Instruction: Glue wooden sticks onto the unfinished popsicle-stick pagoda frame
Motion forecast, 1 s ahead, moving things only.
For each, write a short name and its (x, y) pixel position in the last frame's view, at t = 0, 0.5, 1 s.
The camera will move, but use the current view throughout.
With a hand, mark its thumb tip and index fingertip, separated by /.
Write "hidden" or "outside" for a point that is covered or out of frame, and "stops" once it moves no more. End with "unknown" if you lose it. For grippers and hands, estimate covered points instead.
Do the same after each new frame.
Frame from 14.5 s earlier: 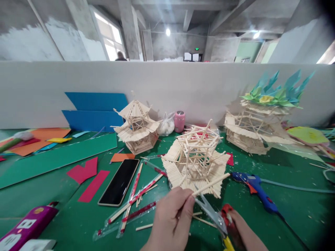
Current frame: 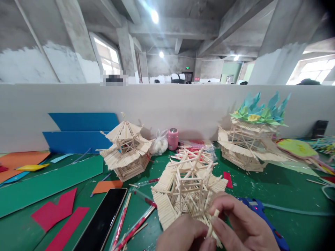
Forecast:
pale wooden stick: (213, 224) (213, 203) (178, 175)
right hand: (212, 220)/(210, 220) (212, 200)/(215, 211) (219, 168)/(217, 167)

